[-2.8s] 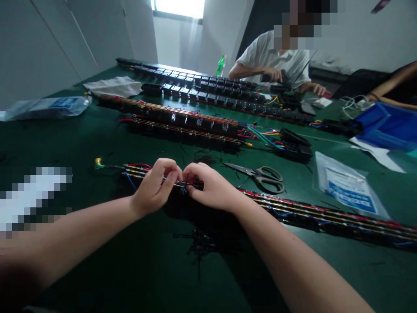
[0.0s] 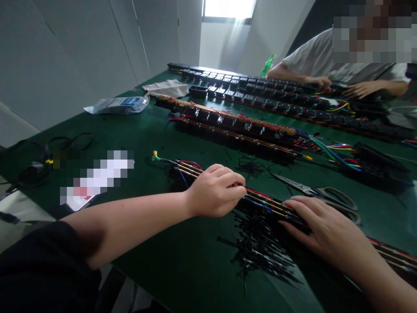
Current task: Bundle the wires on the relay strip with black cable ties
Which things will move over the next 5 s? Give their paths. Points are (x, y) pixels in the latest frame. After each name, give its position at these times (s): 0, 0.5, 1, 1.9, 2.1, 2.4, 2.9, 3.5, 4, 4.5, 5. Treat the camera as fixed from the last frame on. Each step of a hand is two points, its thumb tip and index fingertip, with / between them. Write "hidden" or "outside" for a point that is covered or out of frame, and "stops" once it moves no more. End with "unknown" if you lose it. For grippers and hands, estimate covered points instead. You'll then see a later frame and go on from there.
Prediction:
long black relay strip with colored wires: (319, 228) (320, 226) (320, 226) (316, 226) (317, 226) (316, 227) (315, 227) (314, 225) (321, 229) (324, 231) (329, 231)
left hand: (240, 194)/(239, 195) (241, 186)/(241, 187) (240, 187)/(242, 190) (235, 195)/(240, 194) (233, 196)/(238, 195) (235, 199)/(241, 197) (239, 199)/(236, 199) (240, 198)/(241, 200) (241, 236)/(246, 238) (241, 241)/(241, 241) (241, 234)/(242, 235)
right hand: (284, 221)/(284, 205) (283, 221)/(283, 204) (284, 220)/(282, 204) (282, 220)/(281, 203) (283, 220)/(281, 204) (282, 221)/(281, 204) (282, 220)/(282, 204) (283, 221)/(281, 204) (281, 220)/(281, 205) (278, 220)/(286, 209) (288, 223)/(297, 213)

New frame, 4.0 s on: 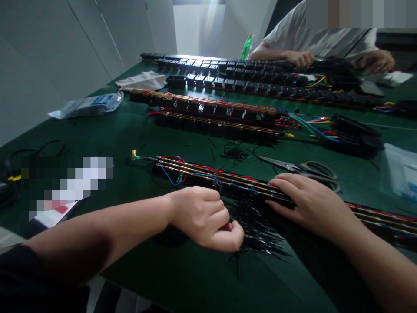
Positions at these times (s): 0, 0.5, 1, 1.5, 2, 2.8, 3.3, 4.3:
long black relay strip with colored wires: (305, 202) (308, 203) (312, 202) (319, 206) (315, 205) (313, 206) (321, 208) (332, 210)
left hand: (229, 222)/(234, 223) (229, 227)/(229, 227) (228, 220)/(229, 221) (228, 221)/(228, 218) (226, 214)/(223, 211) (224, 209)/(222, 209) (224, 209)/(221, 208) (227, 207)/(225, 203)
right hand: (269, 200)/(268, 185) (266, 200)/(272, 188) (275, 201)/(283, 190) (331, 211)/(325, 183) (340, 210)/(335, 198) (311, 210)/(304, 198) (319, 213)/(313, 200) (297, 204)/(297, 193)

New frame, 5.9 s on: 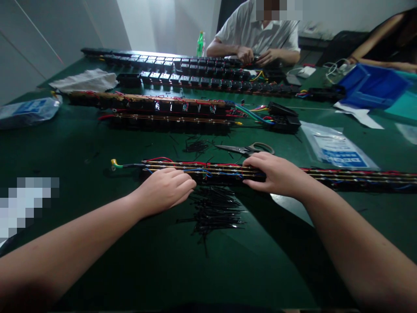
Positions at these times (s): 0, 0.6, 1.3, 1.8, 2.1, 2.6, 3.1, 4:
left hand: (192, 189)/(191, 187) (189, 186)/(190, 185) (190, 187)/(190, 186) (189, 186)/(188, 185) (190, 185)/(189, 184) (189, 184)/(189, 181) (187, 178)/(190, 177) (188, 183)/(190, 180)
right hand: (246, 179)/(244, 169) (197, 192)/(207, 192) (217, 192)/(224, 195) (221, 190)/(220, 192) (208, 189)/(208, 191) (206, 188)/(206, 190) (204, 190)/(211, 192) (198, 186)/(196, 189)

